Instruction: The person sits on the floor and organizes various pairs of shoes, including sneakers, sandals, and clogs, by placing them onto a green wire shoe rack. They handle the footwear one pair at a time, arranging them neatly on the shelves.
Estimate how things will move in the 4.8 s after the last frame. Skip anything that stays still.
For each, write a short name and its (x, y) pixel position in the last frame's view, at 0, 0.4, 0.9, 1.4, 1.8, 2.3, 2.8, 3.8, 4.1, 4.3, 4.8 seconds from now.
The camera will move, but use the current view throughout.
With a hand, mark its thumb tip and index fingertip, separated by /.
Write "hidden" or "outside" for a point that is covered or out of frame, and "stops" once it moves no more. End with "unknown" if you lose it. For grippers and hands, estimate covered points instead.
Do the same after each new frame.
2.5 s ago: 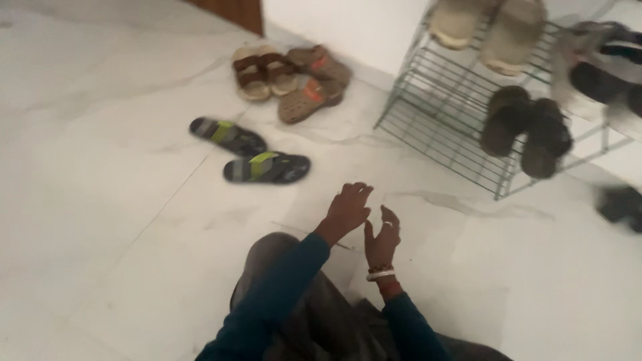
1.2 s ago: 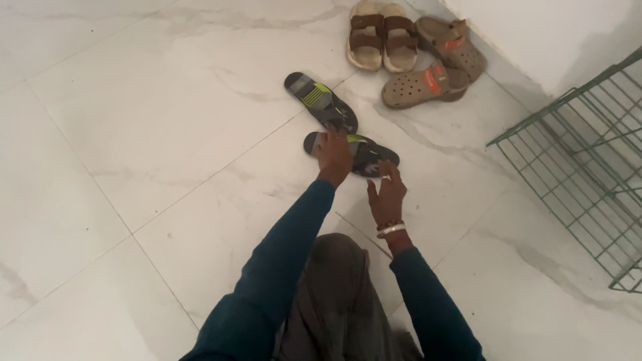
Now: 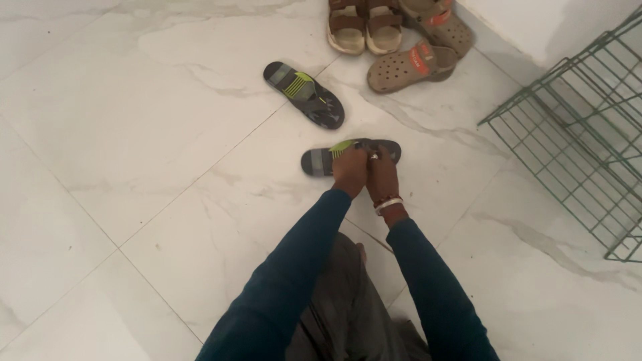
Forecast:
black flip-flop with green stripes: (351, 157) (383, 180) (443, 239) (488, 297) (515, 324) (517, 328) (519, 312) stops
left hand: (360, 164)/(363, 163) (392, 188)/(393, 184) (427, 222)/(429, 221) (462, 282)/(477, 277) (480, 307)/(496, 302) (482, 310)/(497, 307) (479, 256)/(496, 241) (355, 153)/(344, 123) (346, 146)/(333, 120) (334, 138)/(321, 108) (322, 116)/(316, 91)
right hand: (369, 165)/(369, 154) (402, 189)/(405, 176) (457, 246)/(460, 232) (493, 299)/(498, 285) (514, 315)/(517, 301) (508, 317)/(516, 304) (499, 275)/(503, 259) (361, 162)/(361, 141) (348, 149)/(348, 132) (342, 142)/(346, 118) (329, 123)/(334, 95)

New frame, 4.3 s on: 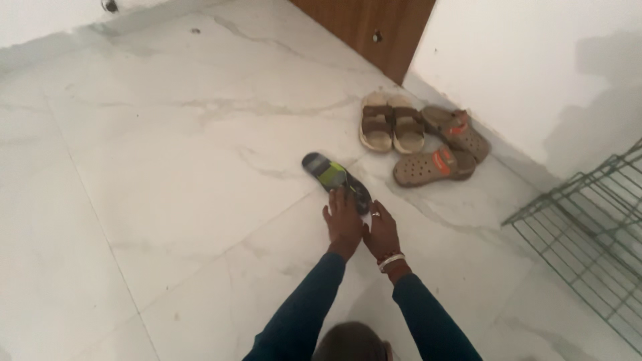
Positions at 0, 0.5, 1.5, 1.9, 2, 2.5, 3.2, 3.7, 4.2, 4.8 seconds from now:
black flip-flop with green stripes: (336, 183) (341, 182) (351, 196) (371, 225) (379, 234) (437, 297) (472, 349) (485, 359) outside outside
left hand: (359, 219)/(349, 192) (348, 199)/(344, 177) (354, 214)/(355, 207) (393, 242)/(390, 234) (402, 247)/(401, 242) (461, 307)/(457, 300) outside outside outside outside
right hand: (366, 224)/(371, 202) (354, 206)/(361, 182) (362, 210)/(361, 195) (389, 240)/(394, 222) (398, 249)/(404, 232) (477, 312)/(470, 294) outside/(514, 354) outside/(523, 358) outside outside

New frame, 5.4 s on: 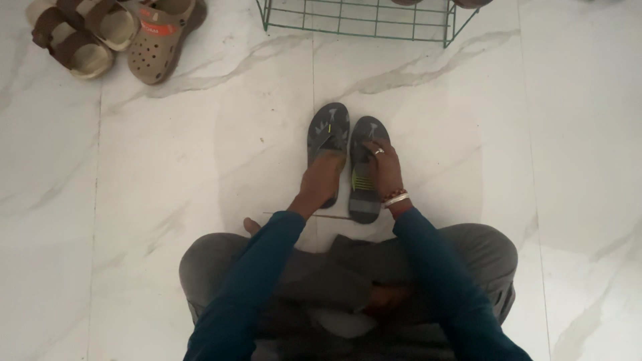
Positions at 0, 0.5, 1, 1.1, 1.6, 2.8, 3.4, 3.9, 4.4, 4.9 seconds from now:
black flip-flop with green stripes: (368, 170) (372, 173) (372, 177) (370, 177) (371, 183) (364, 175) (363, 173) (371, 133) (348, 24) outside
black flip-flop with green stripes: (327, 154) (331, 158) (335, 168) (335, 169) (338, 173) (329, 166) stops
left hand: (336, 169)/(343, 155) (315, 165)/(314, 139) (322, 172)/(319, 153) (322, 168)/(318, 153) (274, 136)/(268, 122) (314, 166)/(312, 160) (315, 164)/(313, 159) (316, 163)/(315, 159) (318, 160)/(317, 157) (319, 158)/(319, 155)
right hand: (372, 158)/(365, 143) (376, 157)/(368, 145) (375, 159)/(370, 147) (374, 160)/(371, 147) (371, 161)/(367, 147) (378, 166)/(381, 151) (382, 164)/(377, 147) (396, 125)/(391, 107) (387, 6)/outside outside

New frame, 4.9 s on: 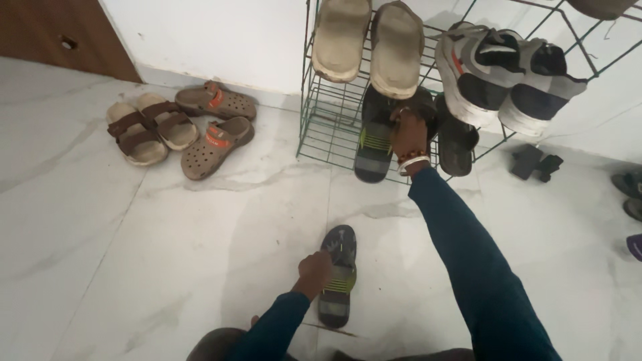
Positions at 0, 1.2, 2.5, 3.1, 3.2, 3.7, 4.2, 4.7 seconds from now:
black flip-flop with green stripes: (376, 135) (375, 123) stops
right hand: (399, 122)/(393, 118) (391, 111)/(391, 105) (364, 272)/(372, 256) (345, 307)/(350, 287) (344, 309)/(349, 288) (339, 304)/(346, 287) (342, 290)/(346, 274) (348, 282)/(349, 272)

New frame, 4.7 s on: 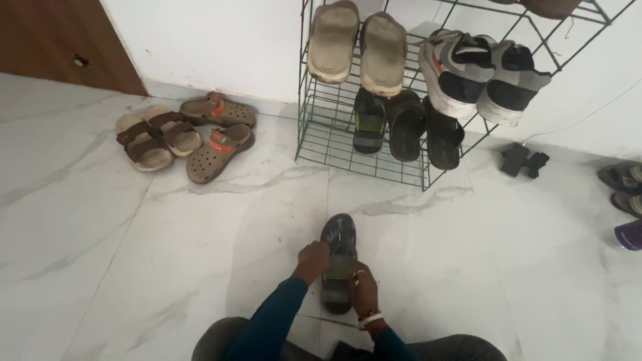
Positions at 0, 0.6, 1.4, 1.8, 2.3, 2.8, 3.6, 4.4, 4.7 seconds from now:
black flip-flop with green stripes: (338, 264) (344, 219) (336, 129) (330, 115) (329, 112) (330, 113) (325, 118) stops
left hand: (324, 257)/(323, 255) (331, 229)/(324, 219) (321, 202)/(311, 190) (317, 199)/(311, 189) (315, 197)/(312, 186) (310, 197)/(310, 179) (308, 203)/(309, 183) (334, 229)/(341, 211) (312, 247)/(317, 228)
right hand: (350, 275)/(351, 266) (361, 231)/(359, 221) (350, 129)/(356, 133) (345, 107)/(347, 102) (343, 103)/(346, 102) (343, 109)/(344, 111) (372, 181)/(375, 170) (437, 298)/(438, 286) (413, 293)/(415, 279)

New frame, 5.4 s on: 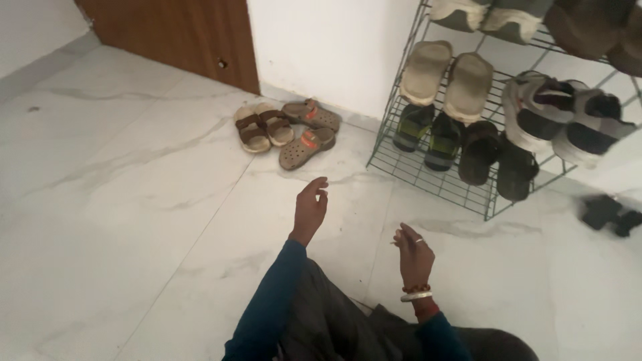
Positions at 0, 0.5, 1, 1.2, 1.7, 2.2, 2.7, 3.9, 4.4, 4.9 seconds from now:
brown clog with orange strap: (307, 147) (307, 147) (307, 147) (307, 147) (301, 150) (303, 153) (308, 164) (342, 224) (364, 254) (391, 276)
left hand: (324, 192)/(325, 178) (320, 153)/(315, 141) (303, 143)/(300, 128) (298, 143)/(297, 130) (298, 139)/(293, 126) (298, 143)/(296, 136) (305, 152)/(304, 151) (342, 217)/(341, 212) (367, 246)/(366, 242) (402, 262)/(404, 260)
right hand: (399, 234)/(401, 224) (371, 164)/(374, 156) (337, 136)/(337, 126) (324, 134)/(325, 129) (304, 134)/(305, 130) (302, 138)/(304, 137) (306, 149)/(304, 141) (340, 211)/(343, 203) (368, 242)/(372, 236) (396, 264)/(400, 264)

